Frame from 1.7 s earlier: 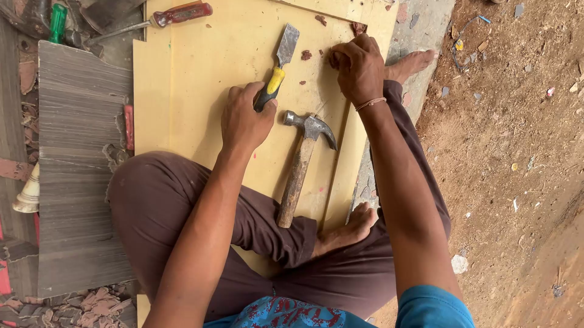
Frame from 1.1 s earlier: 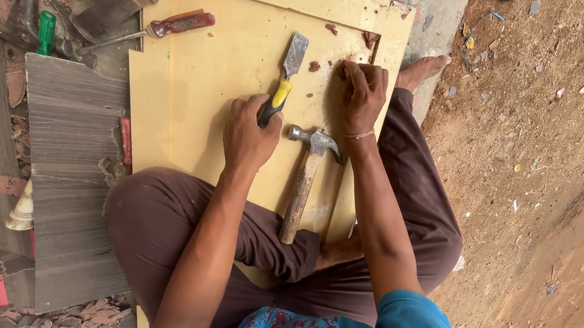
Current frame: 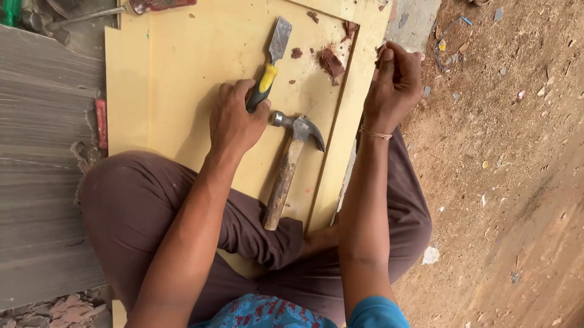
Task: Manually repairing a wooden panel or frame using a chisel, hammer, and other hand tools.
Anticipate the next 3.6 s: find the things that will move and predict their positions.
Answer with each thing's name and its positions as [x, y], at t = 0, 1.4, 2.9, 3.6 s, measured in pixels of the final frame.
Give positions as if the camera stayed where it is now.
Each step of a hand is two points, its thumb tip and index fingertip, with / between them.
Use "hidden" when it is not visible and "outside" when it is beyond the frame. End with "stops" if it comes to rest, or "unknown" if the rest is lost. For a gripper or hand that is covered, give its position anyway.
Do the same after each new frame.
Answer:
chisel with yellow and black handle: [269, 73] [268, 76] [254, 70] [255, 67]
left hand: [265, 102]/[252, 84] [264, 103]/[250, 86] [262, 101]/[248, 82] [255, 92]/[244, 76]
right hand: [385, 56]/[384, 50] [318, 71]/[332, 48] [319, 51]/[322, 69] [313, 138]/[320, 120]

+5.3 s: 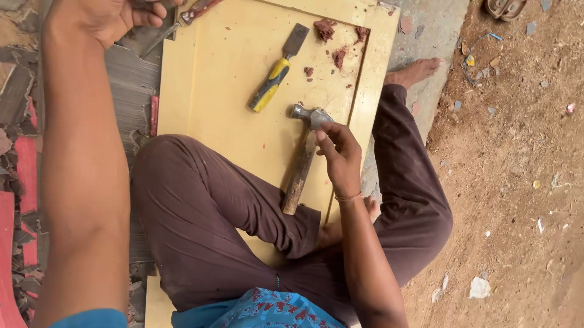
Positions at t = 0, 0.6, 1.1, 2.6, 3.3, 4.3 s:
black metal pincers: hidden [370, 131] [372, 57] [359, 55] [347, 40] [406, 50]
right hand: [323, 138]/[326, 129] [432, 120]/[439, 90] [399, 45]/[417, 17] [387, 49]/[383, 29] [434, 1]/[414, 6] [460, 51]/[475, 25]

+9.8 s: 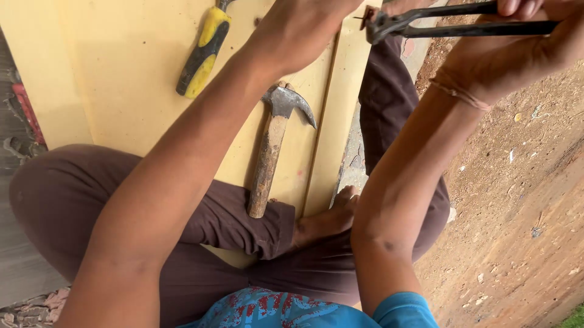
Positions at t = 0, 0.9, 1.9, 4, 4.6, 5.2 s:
claw hammer with wooden handle: [273, 142] [273, 142] [273, 142] outside outside outside
black metal pincers: [443, 22] [346, 148] [266, 39] stops
small rusty nail: [363, 18] [156, 42] [90, 32] hidden hidden hidden
right hand: [553, 18]/outside [365, 183]/[502, 116] [264, 102]/[296, 72] [352, 1]/outside outside outside

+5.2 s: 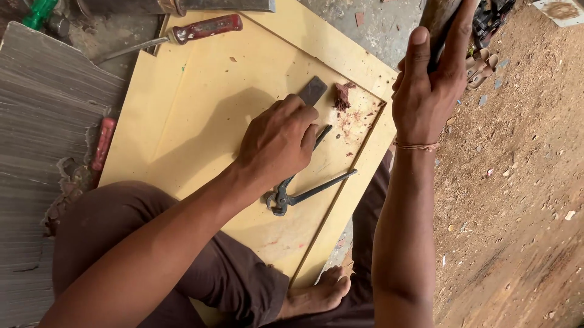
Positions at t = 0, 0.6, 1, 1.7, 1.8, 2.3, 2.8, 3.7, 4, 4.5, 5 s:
chisel with yellow and black handle: [294, 111] [294, 111] [294, 111] [294, 111] [294, 111] [294, 111] [294, 111] [294, 111] [294, 111] [290, 113] [299, 184]
claw hammer with wooden handle: [440, 16] [461, 20] [400, 16] [370, 50] [404, 33] [393, 117] [337, 212] [395, 238] [392, 233] [384, 232] [384, 244]
reddish-brown wood chunk: [343, 95] [343, 95] [343, 95] [343, 95] [343, 95] [343, 95] [343, 95] [360, 100] hidden hidden hidden
left hand: [313, 126]/[311, 123] [315, 121]/[312, 109] [313, 123]/[309, 113] [306, 116]/[304, 113] [307, 115]/[303, 112] [312, 114]/[310, 112] [310, 146]/[306, 113] [357, 164]/[382, 112] [364, 110]/[370, 108] [274, 145]/[275, 100] [294, 203]/[278, 166]
right hand: [416, 37]/[465, 4] [436, 45]/[480, 17] [383, 53]/[417, 19] [366, 68]/[393, 42] [377, 65]/[408, 40] [376, 148]/[378, 124] [316, 235]/[320, 223] [373, 255]/[370, 238] [381, 249]/[372, 234] [370, 246]/[362, 234] [366, 260]/[361, 250]

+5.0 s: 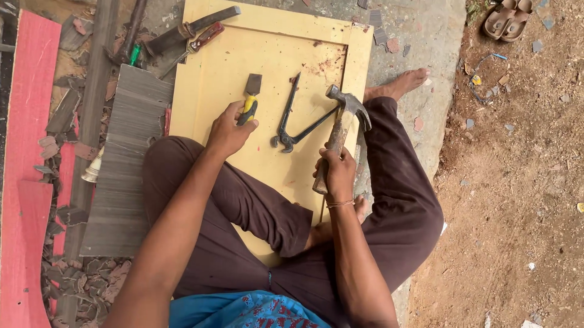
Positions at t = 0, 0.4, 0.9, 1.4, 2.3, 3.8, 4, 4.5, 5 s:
chisel with yellow and black handle: [249, 103] [278, 95] [307, 73] [296, 79] [306, 82] [309, 77] [308, 80] [310, 73] [309, 71]
claw hammer with wooden handle: [339, 135] [344, 136] [349, 133] [350, 131] [371, 144] [332, 137] [320, 191] [320, 177] [320, 174]
black metal pincers: [297, 118] [297, 118] [297, 118] [275, 128] [200, 96] stops
left hand: [254, 122]/[240, 102] [282, 114]/[273, 93] [313, 84]/[306, 79] [265, 157]/[257, 131] [316, 87]/[305, 79] [322, 79]/[313, 67] [319, 80]/[309, 70] [319, 75]/[311, 66] [318, 72]/[312, 73]
right hand: [325, 150]/[324, 148] [331, 150]/[331, 150] [336, 146]/[336, 143] [339, 143]/[336, 142] [346, 161]/[363, 143] [334, 152]/[335, 138] [325, 189]/[321, 173] [324, 185]/[323, 164] [324, 170]/[343, 155]

